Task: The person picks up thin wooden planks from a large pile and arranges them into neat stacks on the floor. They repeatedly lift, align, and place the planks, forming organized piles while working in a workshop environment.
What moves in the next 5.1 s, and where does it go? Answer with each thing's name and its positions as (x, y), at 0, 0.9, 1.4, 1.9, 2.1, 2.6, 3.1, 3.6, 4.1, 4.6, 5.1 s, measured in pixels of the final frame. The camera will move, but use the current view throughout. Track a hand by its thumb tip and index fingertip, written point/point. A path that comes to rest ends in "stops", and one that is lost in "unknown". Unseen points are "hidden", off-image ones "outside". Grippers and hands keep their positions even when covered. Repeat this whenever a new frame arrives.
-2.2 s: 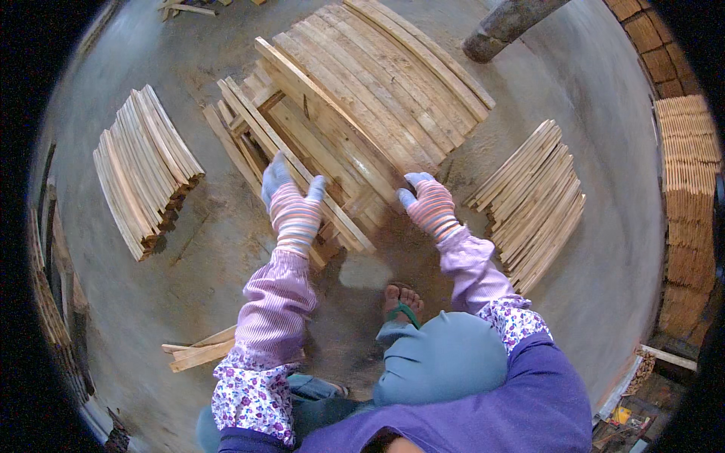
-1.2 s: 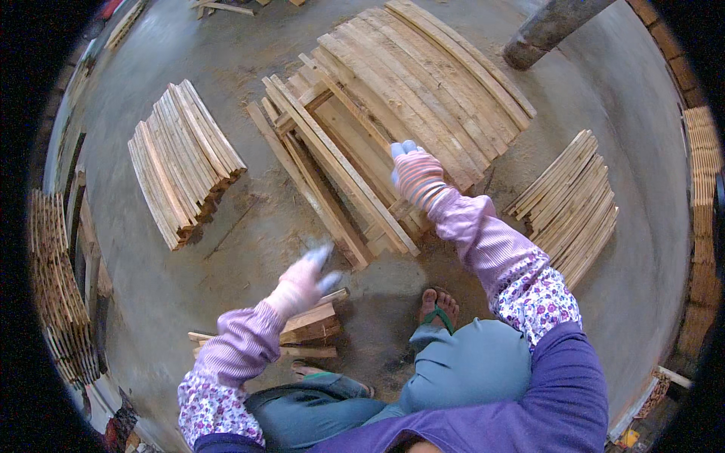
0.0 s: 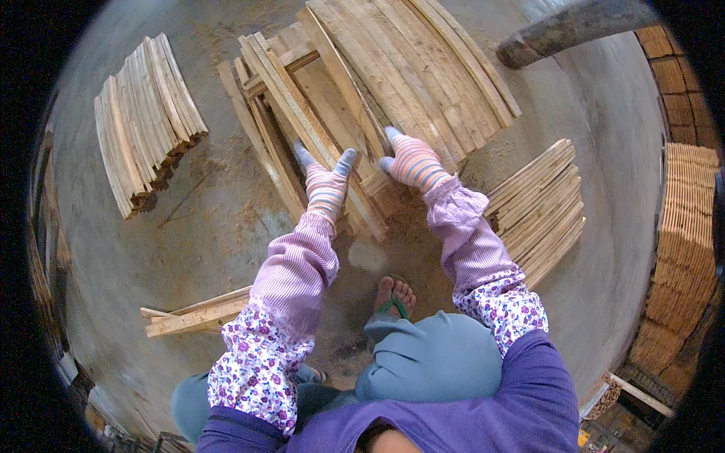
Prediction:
thin tapered wooden plank: (348, 87) (223, 308) hidden hidden hidden hidden hidden hidden hidden hidden hidden
light wooden plank: (370, 78) (384, 92) (334, 120) (334, 120) (334, 120) (334, 120) hidden hidden hidden hidden hidden
smooth golden wooden plank: hidden (382, 82) (382, 82) (383, 91) (387, 80) (387, 90) (547, 125) (537, 158) (527, 176) (533, 185) (533, 185)
left hand: (360, 152)/(302, 140) (242, 320)/(230, 289) (377, 175)/(320, 134) (379, 173)/(332, 131) (378, 173)/(332, 133) (366, 164)/(320, 125) (403, 229)/(396, 182) (386, 236)/(393, 217) (364, 201)/(367, 173) (354, 169)/(322, 131) (372, 164)/(354, 136)
right hand: (387, 156)/(393, 133) (417, 144)/(413, 136) (407, 176)/(405, 153) (426, 176)/(416, 151) (432, 160)/(421, 146) (438, 164)/(419, 156) (495, 179)/(497, 174) (507, 174)/(520, 173) (509, 174)/(518, 165) (501, 160)/(518, 150) (442, 136)/(441, 130)

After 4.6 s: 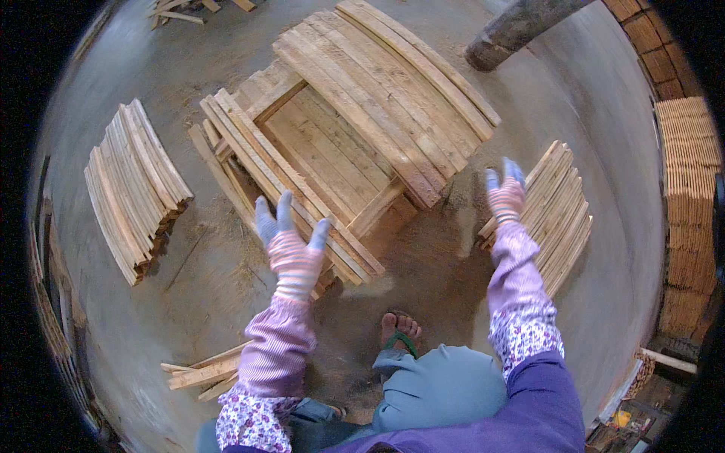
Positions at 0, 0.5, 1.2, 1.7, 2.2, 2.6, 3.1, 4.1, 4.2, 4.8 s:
dark-ended wooden plank: (358, 121) (354, 122) (347, 147) (367, 30) hidden hidden hidden hidden hidden hidden
bark-edged wooden plank: hidden hidden (349, 123) (349, 123) (343, 127) (346, 133) (435, 103) (526, 193) stops
brown wooden plank: hidden hidden hidden hidden hidden (359, 102) (359, 102) (375, 98) (374, 98) (272, 203)
left hand: (323, 225)/(283, 195) (343, 214)/(319, 189) (343, 219)/(314, 187) (344, 218)/(319, 189) (345, 219)/(319, 189) (345, 217)/(319, 186) (343, 218)/(316, 188) (348, 219)/(321, 188) (347, 219)/(321, 187) (317, 256)/(333, 217)
right hand: (478, 176)/(495, 160) (408, 169)/(407, 162) (397, 245)/(393, 216) (344, 67)/(352, 36) (362, 157)/(364, 144) (366, 144)/(366, 149) (436, 151)/(446, 135) (438, 177)/(445, 162) (440, 174)/(445, 162) (386, 240)/(371, 221)

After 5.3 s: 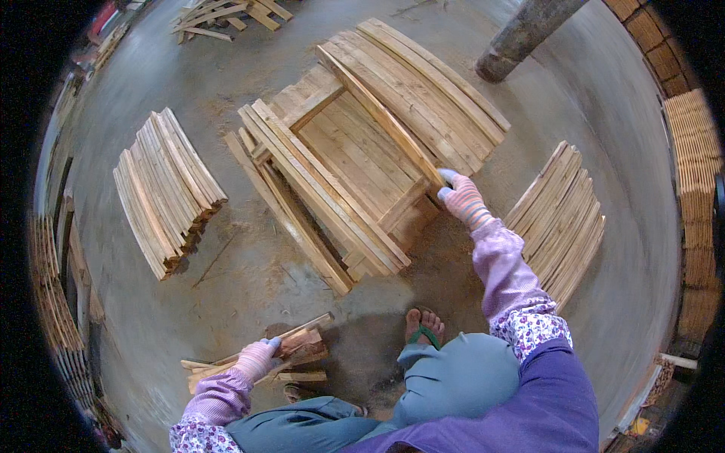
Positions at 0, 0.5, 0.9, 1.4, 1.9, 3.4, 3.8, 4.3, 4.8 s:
bundle of thin wooden planks: (319, 187) (319, 187) (319, 187) (322, 165) (328, 154) stops
brown streaked wooden plank: (385, 117) (381, 134) (340, 92) hidden hidden hidden hidden hidden hidden
pale wooden plank: hidden (402, 105) (402, 105) (393, 95) (383, 118) (338, 161) (338, 161) hidden hidden
tan wooden plank: hidden hidden hidden hidden (402, 107) (349, 158) (348, 158) (348, 158) hidden
light wooden plank: hidden hidden hidden hidden hidden (408, 100) (409, 102) (357, 153) (357, 153)
knotty wooden plank: hidden hidden hidden hidden hidden hidden hidden (423, 89) (413, 102)
left hand: (283, 363)/(277, 343) (333, 255)/(320, 220) (371, 197)/(315, 173) (368, 189)/(319, 158) (373, 188)/(323, 161) (377, 184)/(320, 162) stops
right hand: (442, 192)/(437, 172) (428, 217)/(422, 208) (411, 192)/(407, 157) (442, 154)/(448, 132) (416, 163)/(410, 159) (397, 181)/(392, 164) (438, 134)/(437, 126) (398, 179)/(390, 166) (443, 133)/(434, 133)

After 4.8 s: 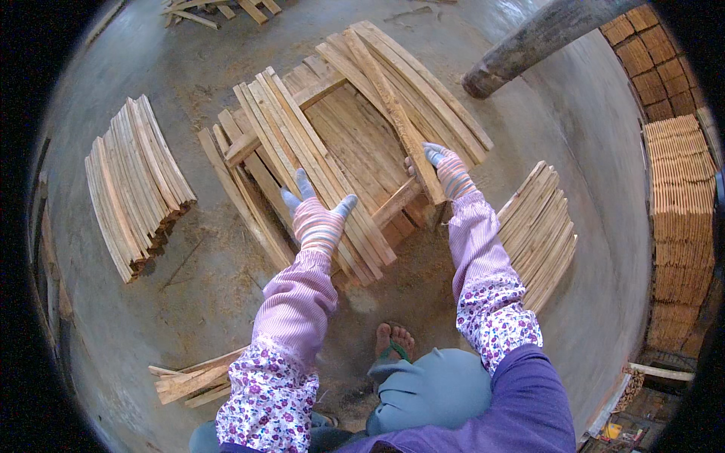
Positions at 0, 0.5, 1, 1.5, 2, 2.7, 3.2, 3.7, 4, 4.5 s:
knotty wooden plank: (398, 113) (386, 130) (347, 158) (347, 158) (347, 158) hidden hidden hidden hidden hidden
pale wooden plank: (382, 104) (382, 104) (382, 104) (387, 131) (355, 154) (355, 154) hidden hidden hidden hidden
rough uneven wooden plank: hidden hidden hidden (408, 102) (414, 100) (386, 124) (285, 214) (227, 365) (212, 350) (222, 344)
light wooden plank: hidden hidden hidden hidden hidden (417, 98) (417, 98) (410, 94) (396, 119) (351, 153)
left hand: (355, 200)/(296, 170) (357, 198)/(297, 169) (358, 199)/(296, 169) (360, 200)/(299, 169) (368, 199)/(305, 167) (357, 200)/(297, 169) (324, 253)/(329, 199) (231, 380)/(224, 356) (241, 366)/(231, 333) (396, 223)/(395, 195)
right hand: (425, 147)/(415, 146) (413, 168)/(403, 165) (395, 195)/(387, 178) (404, 169)/(402, 157) (437, 142)/(443, 119) (407, 160)/(394, 151) (356, 236)/(345, 217) (451, 168)/(450, 148) (441, 187)/(424, 172) (436, 180)/(442, 157)

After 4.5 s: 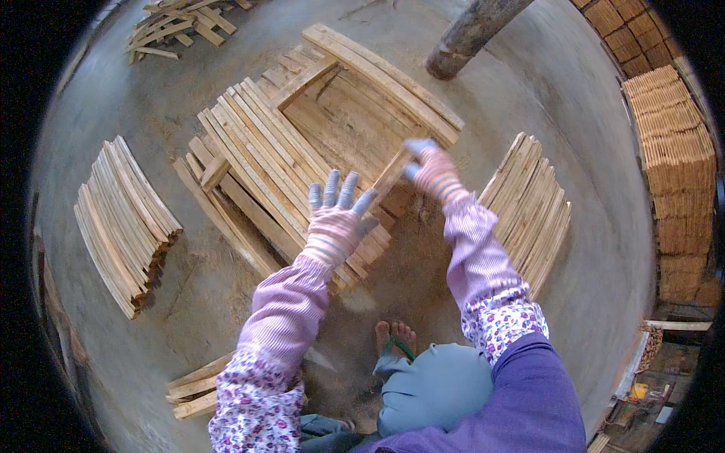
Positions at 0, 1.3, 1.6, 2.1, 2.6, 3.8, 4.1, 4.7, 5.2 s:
dark-ended wooden plank: (393, 71) (393, 69) (392, 69) (374, 97) (342, 117) hidden hidden hidden hidden
brown bark-edged wooden plank: hidden hidden hidden (401, 77) (401, 77) (384, 68) (371, 87) (213, 226) (163, 296)
pale knotty wooden plank: hidden hidden hidden hidden (376, 62) (376, 62) (376, 62) (375, 89) (355, 121)
left hand: (374, 221)/(369, 194) (372, 219)/(370, 194) (369, 219)/(368, 193) (371, 219)/(366, 191) (368, 220)/(371, 189) (374, 221)/(368, 190) (372, 222)/(366, 191) (196, 203)/(224, 198) (162, 305)/(177, 290)
right hand: (410, 172)/(413, 148) (448, 119)/(454, 99) (443, 122)/(437, 111) (426, 152)/(411, 148) (395, 199)/(391, 176) (414, 126)/(430, 97) (409, 152)/(410, 127) (407, 161)/(422, 132) (404, 168)/(392, 167)

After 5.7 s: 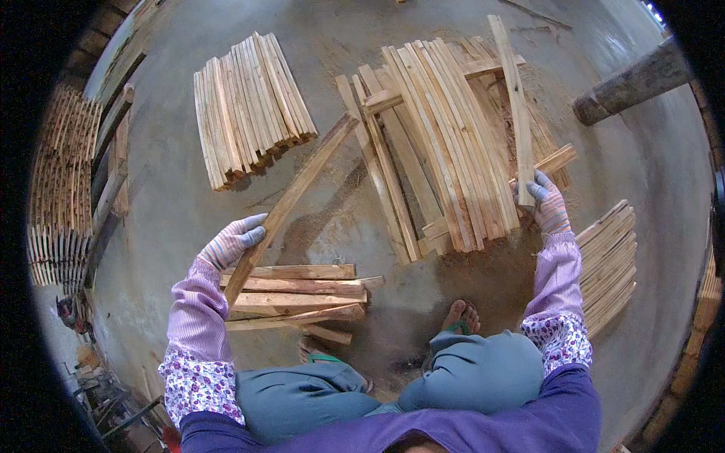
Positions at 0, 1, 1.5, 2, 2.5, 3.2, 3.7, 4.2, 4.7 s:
bundle of thin wooden planks: (453, 142) (453, 142) (454, 140) (487, 66) (467, 48) (263, 92) (250, 102) (254, 108) (244, 111)
brown bark-edged wooden plank: (283, 206) (295, 266) (295, 266) hidden hidden hidden hidden hidden hidden
pale knotty wooden plank: (518, 108) (529, 129) (496, 129) (548, 64) (537, 46) (264, 77) (257, 82) (276, 90) (271, 86)
left hand: (266, 231)/(273, 220) (327, 241)/(327, 224) (459, 156)/(416, 146) (482, 97)/(420, 56) (451, 111)/(409, 73) (249, 106)/(233, 109) (241, 118)/(220, 118) (233, 123)/(214, 123) (289, 128)/(284, 115)
right hand: (529, 183)/(524, 171) (529, 188)/(519, 182) (485, 137)/(495, 123) (508, 85)/(525, 50) (484, 106)/(498, 68) (279, 105)/(293, 71) (273, 102)/(302, 80) (274, 105)/(295, 101) (303, 112)/(307, 112)

